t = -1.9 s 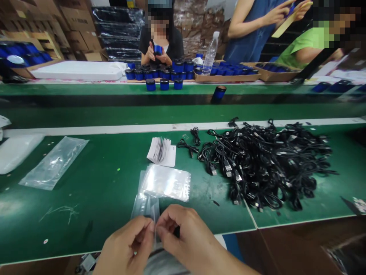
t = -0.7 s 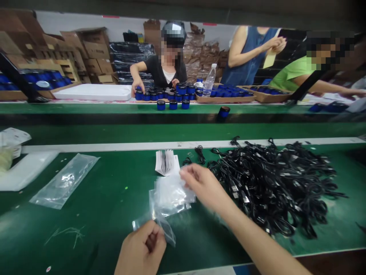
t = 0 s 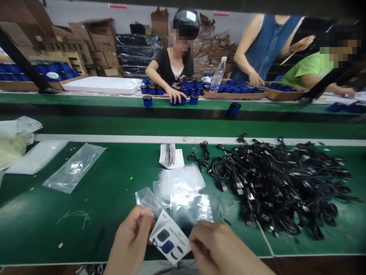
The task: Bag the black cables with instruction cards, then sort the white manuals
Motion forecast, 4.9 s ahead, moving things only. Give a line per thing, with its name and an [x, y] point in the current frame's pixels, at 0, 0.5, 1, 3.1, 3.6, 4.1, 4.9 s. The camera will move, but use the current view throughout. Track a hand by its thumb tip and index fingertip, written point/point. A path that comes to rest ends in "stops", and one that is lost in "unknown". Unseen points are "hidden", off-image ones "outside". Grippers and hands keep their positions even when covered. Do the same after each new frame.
clear zip bag: [149, 203] [145, 192] [150, 190] [155, 219] [159, 210] [158, 210] [153, 205]
white instruction card: [170, 238] [164, 232] [170, 226] [155, 220] [157, 209] [155, 207] [151, 203]
coiled black cable: hidden hidden hidden hidden hidden [229, 173] [172, 220]
left hand: [153, 211]/[151, 226] [144, 205]/[144, 214] [157, 219]/[156, 228] unknown
right hand: [199, 240]/[196, 255] [170, 237]/[168, 240] [184, 235]/[177, 239] [173, 225]/[165, 226] [173, 227]/[174, 237] [220, 180]/[226, 180] [183, 225]/[175, 218]

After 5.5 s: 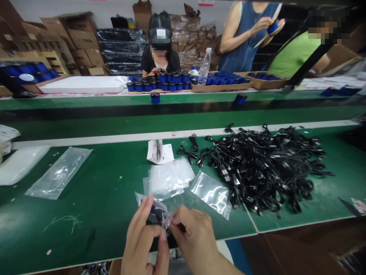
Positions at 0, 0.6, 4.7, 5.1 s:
clear zip bag: [153, 212] [159, 229] hidden hidden
white instruction card: [151, 209] [156, 230] hidden hidden
coiled black cable: [157, 215] [154, 232] hidden hidden
clear zip bag: [211, 194] [211, 194] [142, 214] [133, 206]
left hand: [160, 232]/[164, 240] [165, 230]/[164, 226] [145, 219]/[143, 232] [141, 213]/[141, 226]
right hand: [170, 218]/[171, 229] [167, 238]/[164, 225] [163, 170]/[167, 163] [175, 160]/[173, 166]

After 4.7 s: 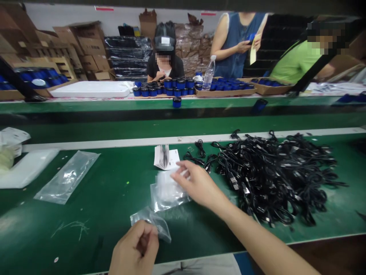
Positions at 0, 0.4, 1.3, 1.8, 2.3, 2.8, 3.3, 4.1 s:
clear zip bag: [151, 223] [142, 214] [146, 211] [151, 225] [154, 231] [153, 224] [152, 220] [162, 224]
white instruction card: hidden [173, 157] [170, 247] [153, 226] [150, 226] [150, 221] [149, 219] [159, 221]
coiled black cable: [193, 159] [193, 159] [193, 159] [193, 159] [193, 159] [185, 196] [171, 233] [166, 231]
left hand: [155, 228]/[152, 243] [151, 222]/[150, 236] [151, 227]/[151, 237] [165, 248]/[170, 248] [164, 238]/[168, 246] [165, 231]/[167, 235] [168, 245]/[171, 241] [172, 252]/[176, 262]
right hand: [173, 177]/[175, 170] [184, 167]/[182, 174] [182, 251]/[174, 247] [179, 236]/[178, 245] [183, 203]/[180, 204] [189, 199]/[190, 211] [184, 252]/[174, 241] [182, 234]/[178, 246]

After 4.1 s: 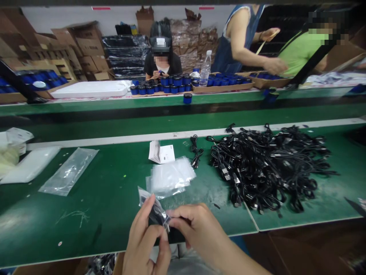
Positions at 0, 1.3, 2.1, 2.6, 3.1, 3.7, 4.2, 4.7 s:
clear zip bag: [153, 210] [169, 234] [160, 244] hidden hidden hidden hidden hidden
white instruction card: [151, 208] [169, 235] [160, 245] hidden hidden hidden hidden hidden
coiled black cable: [158, 216] [170, 235] [161, 245] hidden hidden hidden hidden hidden
clear zip bag: hidden hidden hidden [170, 177] [166, 184] [158, 215] [151, 208] [152, 208]
left hand: [161, 234]/[166, 242] [157, 221]/[158, 229] unknown
right hand: [171, 218]/[168, 229] [178, 212]/[178, 220] [159, 228]/[160, 235] [174, 189]/[170, 181] [167, 192]/[164, 197] [173, 205]/[174, 211] [157, 220]/[158, 229] [167, 225]/[161, 222]

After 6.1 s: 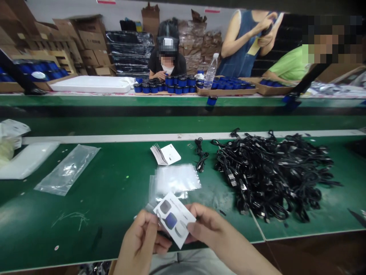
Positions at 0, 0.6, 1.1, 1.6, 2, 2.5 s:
clear zip bag: [153, 212] [149, 208] [173, 209] [161, 218] [160, 214] [161, 214]
white instruction card: [174, 219] [184, 227] [177, 217] [157, 220] [156, 213] [157, 213]
coiled black cable: [202, 161] [202, 161] [202, 161] [202, 161] [205, 161] [179, 225]
left hand: [160, 211]/[160, 228] [164, 217]/[164, 227] [178, 233]/[182, 237] [173, 232]/[175, 246] [173, 224]/[172, 236] [172, 229]/[176, 231]
right hand: [185, 225]/[189, 230] [207, 237]/[195, 237] [199, 237]/[184, 232] [186, 202]/[186, 201] [205, 166]/[206, 165] [189, 234]/[176, 235]

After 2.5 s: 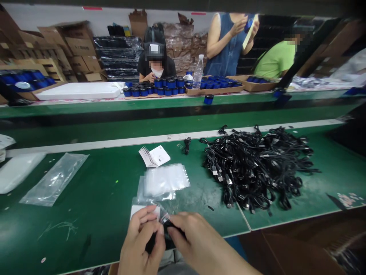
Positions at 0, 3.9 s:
right hand: [175, 231]/[163, 234] [161, 213]/[155, 211]

